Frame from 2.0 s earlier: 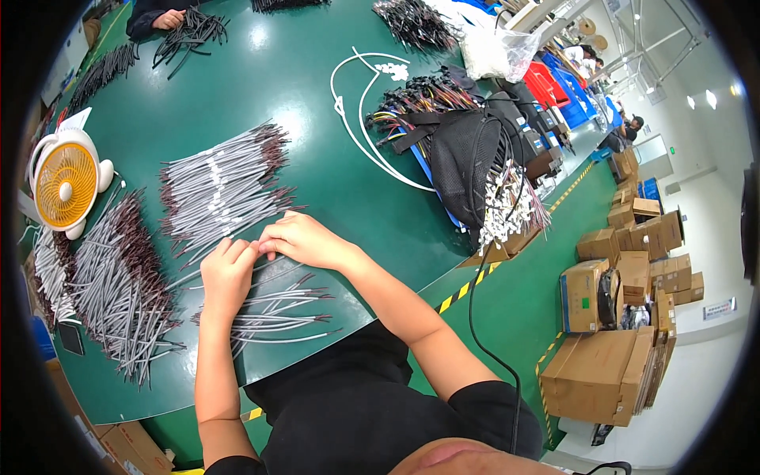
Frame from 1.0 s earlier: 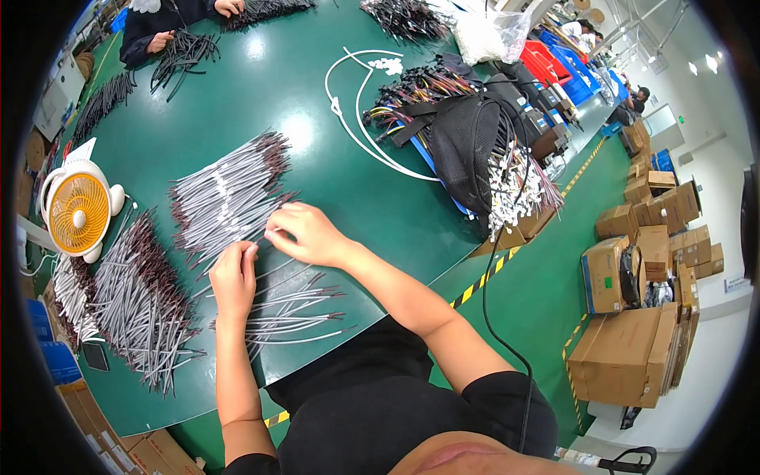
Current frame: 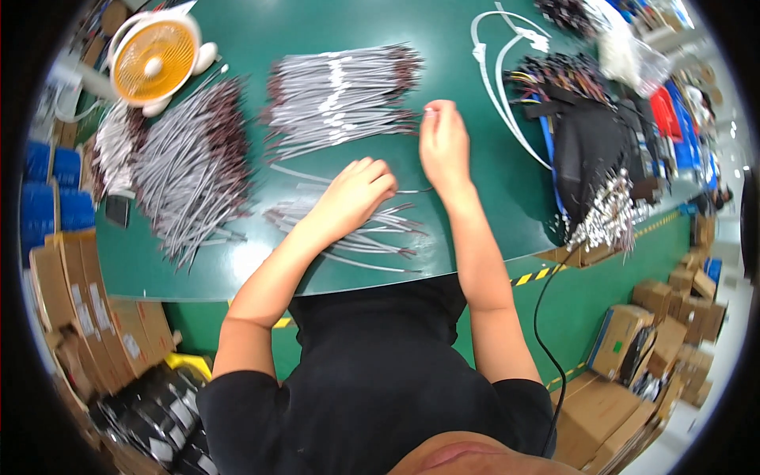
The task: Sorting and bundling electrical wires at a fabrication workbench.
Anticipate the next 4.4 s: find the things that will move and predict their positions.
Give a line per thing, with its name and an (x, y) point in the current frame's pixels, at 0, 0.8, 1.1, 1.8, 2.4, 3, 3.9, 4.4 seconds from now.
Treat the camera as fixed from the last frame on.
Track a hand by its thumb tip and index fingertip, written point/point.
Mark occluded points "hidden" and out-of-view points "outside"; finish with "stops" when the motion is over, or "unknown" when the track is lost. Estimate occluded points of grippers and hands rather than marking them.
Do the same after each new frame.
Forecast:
gray wire with dark red ends: (335, 182) (317, 167) (316, 168) (322, 161) (326, 165) (333, 153) (332, 145) hidden
gray wire with dark red ends: (365, 191) (365, 191) (365, 191) (365, 191) (365, 191) (365, 191) (332, 166) (311, 161)
short white sleeve tube: (429, 110) (386, 147) (383, 148) (420, 134) (375, 152) (411, 130) (413, 125) (393, 134)
left hand: (388, 196)/(388, 188) (359, 155)/(356, 148) (361, 159)/(358, 154) (360, 159)/(354, 152) (365, 165)/(360, 155) (352, 151)/(344, 148) (365, 165)/(366, 159) (358, 150)/(358, 140)
right hand: (429, 112)/(430, 109) (376, 150)/(373, 143) (373, 154)/(372, 148) (400, 133)/(399, 123) (371, 151)/(377, 148) (391, 133)/(395, 134) (400, 124)/(402, 116) (382, 139)/(383, 132)

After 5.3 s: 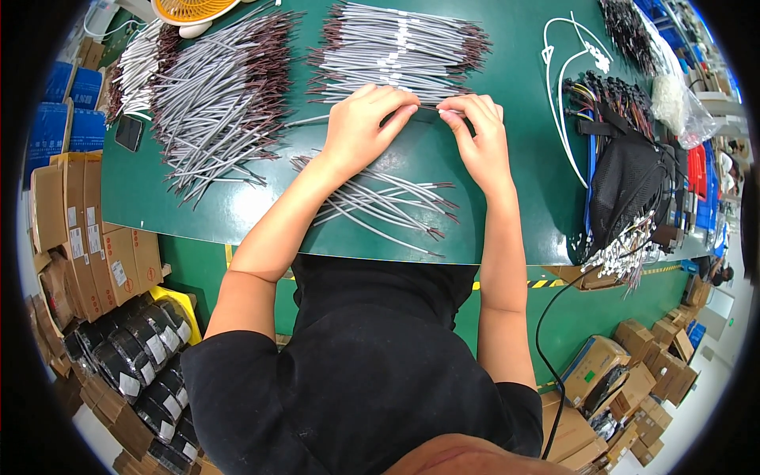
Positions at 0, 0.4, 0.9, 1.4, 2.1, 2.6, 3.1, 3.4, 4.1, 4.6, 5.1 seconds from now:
gray wire with dark red ends: (366, 112) (366, 112) (368, 120) (368, 123) (395, 100) (394, 102) (391, 102) hidden hidden hidden hidden
gray wire with dark red ends: hidden hidden hidden hidden hidden hidden (391, 161) (361, 131) stops
short white sleeve tube: (452, 110) (449, 113) (443, 125) (453, 108) (513, 104) (483, 102) (486, 101) (457, 112) (451, 110) (446, 115) (443, 118)
left hand: (410, 112)/(414, 104) (410, 113)/(413, 107) (420, 127)/(419, 118) (418, 114)/(415, 108) (395, 95)/(389, 87) (395, 92)/(400, 63) (433, 167)/(428, 158) (411, 116)/(415, 106) (413, 114)/(416, 104) (410, 120)/(415, 110) (416, 134)/(414, 128)
right hand: (442, 115)/(443, 110) (439, 114)/(440, 110) (430, 127)/(428, 112) (437, 114)/(442, 102) (493, 92)/(492, 98) (468, 97)/(475, 98) (480, 99)/(481, 97) (446, 112)/(450, 107) (441, 115)/(443, 107) (437, 119)/(439, 112) (431, 125)/(432, 126)

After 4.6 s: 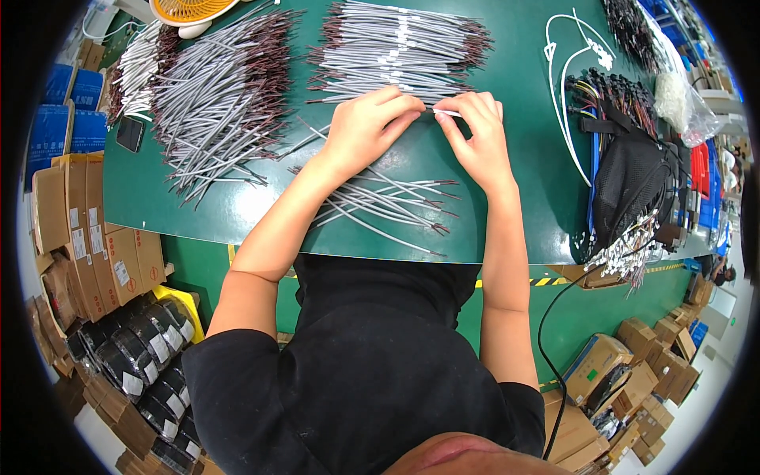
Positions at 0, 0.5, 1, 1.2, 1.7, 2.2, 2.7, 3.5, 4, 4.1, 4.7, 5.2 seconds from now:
gray wire with dark red ends: (356, 122) (359, 126) (363, 128) (362, 130) (392, 101) (391, 101) hidden hidden hidden hidden hidden hidden
gray wire with dark red ends: hidden hidden hidden hidden hidden (379, 156) (358, 132) (357, 129) (357, 126) (357, 127) (353, 131) (358, 135)
short white sleeve tube: (448, 113) (445, 116) (443, 120) (458, 116) (488, 100) (485, 96) (449, 109) (443, 112) (436, 117) (447, 115) (514, 105) (442, 116)
left hand: (411, 118)/(417, 108) (418, 132)/(416, 126) (426, 123)/(422, 111) (419, 122)/(413, 115) (398, 94)/(396, 72) (432, 148)/(428, 140) (416, 116)/(418, 105) (411, 113)/(415, 106) (416, 119)/(420, 111) (422, 125)/(426, 117) (414, 111)/(413, 106) (423, 127)/(419, 116)
right hand: (438, 117)/(441, 110) (433, 123)/(434, 124) (430, 119)/(438, 119) (437, 114)/(446, 117) (468, 93)/(476, 96) (480, 96)/(479, 95) (441, 113)/(442, 110) (439, 114)/(440, 112) (434, 119)/(433, 115) (434, 122)/(431, 117) (505, 100)/(494, 104) (431, 118)/(438, 121)

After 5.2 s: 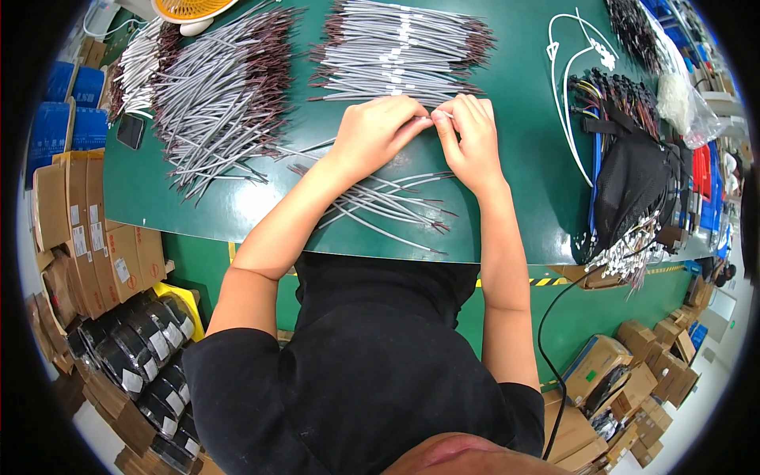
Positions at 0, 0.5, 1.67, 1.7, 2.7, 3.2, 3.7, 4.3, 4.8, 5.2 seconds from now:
gray wire with dark red ends: (359, 133) (393, 98) (392, 97) (392, 97) hidden hidden hidden hidden hidden hidden
gray wire with dark red ends: hidden hidden (352, 132) (352, 132) (353, 131) (353, 133) (355, 132) (352, 134) (351, 136) (364, 123)
short white sleeve tube: (443, 114) (492, 98) (440, 118) (440, 118) (438, 120) (438, 120) (430, 129) (434, 126) (437, 124) (458, 123)
left hand: (424, 126)/(420, 115) (398, 92)/(391, 79) (419, 125)/(417, 115) (420, 125)/(417, 116) (420, 126)/(416, 118) (418, 125)/(415, 117) (423, 137)/(420, 126) (419, 116)/(417, 114) (414, 113)/(409, 118) (417, 121)/(417, 111)
right hand: (433, 116)/(439, 119) (479, 93)/(483, 100) (429, 124)/(431, 117) (428, 125)/(431, 118) (428, 128)/(429, 119) (428, 127)/(430, 116) (427, 129)/(432, 115) (423, 118)/(426, 117) (419, 122)/(423, 115) (436, 113)/(440, 114)

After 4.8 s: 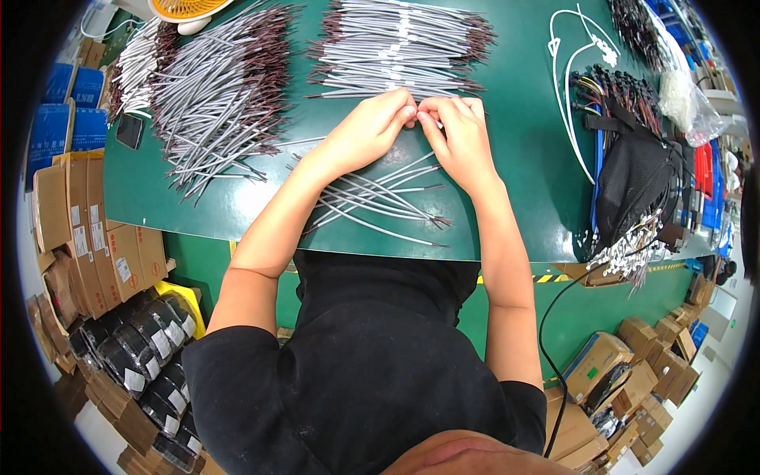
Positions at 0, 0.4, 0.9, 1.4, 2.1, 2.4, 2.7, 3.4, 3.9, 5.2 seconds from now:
gray wire with dark red ends: (350, 133) (364, 120) (368, 124) (391, 96) (390, 97) (389, 96) hidden hidden hidden hidden
gray wire with dark red ends: (380, 182) (380, 182) (380, 182) (380, 182) (380, 182) (379, 178) (353, 136) stops
short white sleeve tube: (437, 121) (459, 120) (464, 123) (485, 105) (494, 107) (496, 100) (466, 95) (451, 104) (444, 107) (441, 102)
left hand: (414, 110)/(409, 115) (417, 117)/(417, 108) (413, 119)/(411, 111) (377, 76)/(379, 70) (380, 79)/(382, 66) (432, 156)/(429, 138) (418, 113)/(417, 103) (419, 114)/(420, 105) (419, 116)/(421, 105) (418, 109)/(414, 107)
right hand: (419, 118)/(423, 111) (436, 110)/(440, 111) (440, 110)/(444, 111) (468, 91)/(470, 97) (475, 88)/(476, 91) (482, 87)/(485, 91) (464, 92)/(464, 84) (444, 107)/(443, 97) (438, 112)/(437, 104) (440, 103)/(433, 93)

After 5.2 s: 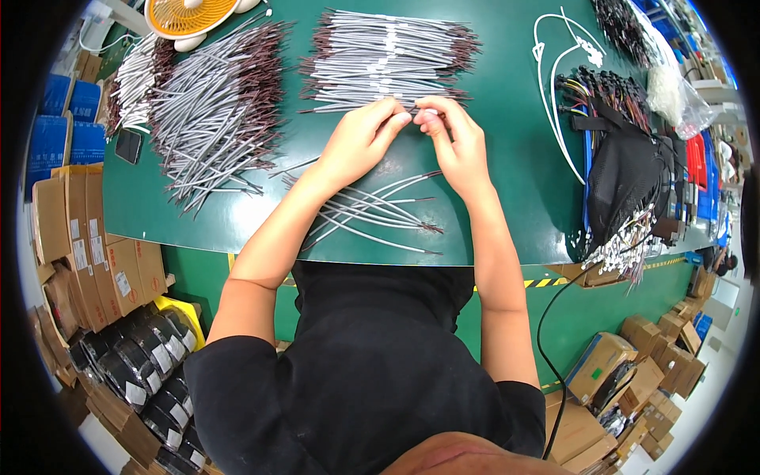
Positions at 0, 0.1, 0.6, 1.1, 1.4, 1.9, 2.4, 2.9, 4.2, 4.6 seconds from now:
gray wire with dark red ends: (346, 144) (347, 142) (373, 126) (382, 108) (382, 109) (382, 109) hidden hidden hidden hidden
gray wire with dark red ends: (370, 194) (370, 194) (370, 194) (370, 194) (370, 194) (369, 194) (361, 170) (363, 167) (366, 179) (368, 177)
left hand: (407, 119)/(403, 117) (401, 118)/(401, 117) (406, 127)/(399, 122) (378, 98)/(373, 90) (407, 120)/(403, 89) (425, 175)/(421, 165) (411, 127)/(409, 125) (412, 125)/(414, 121) (426, 148)/(415, 135) (424, 137)/(422, 141)
right hand: (428, 113)/(421, 103) (425, 114)/(422, 102) (459, 101)/(457, 102) (465, 96)/(464, 97) (471, 96)/(474, 97) (470, 94)/(470, 90) (431, 116)/(430, 109) (429, 118)/(428, 111) (414, 132)/(423, 143) (424, 125)/(427, 128)

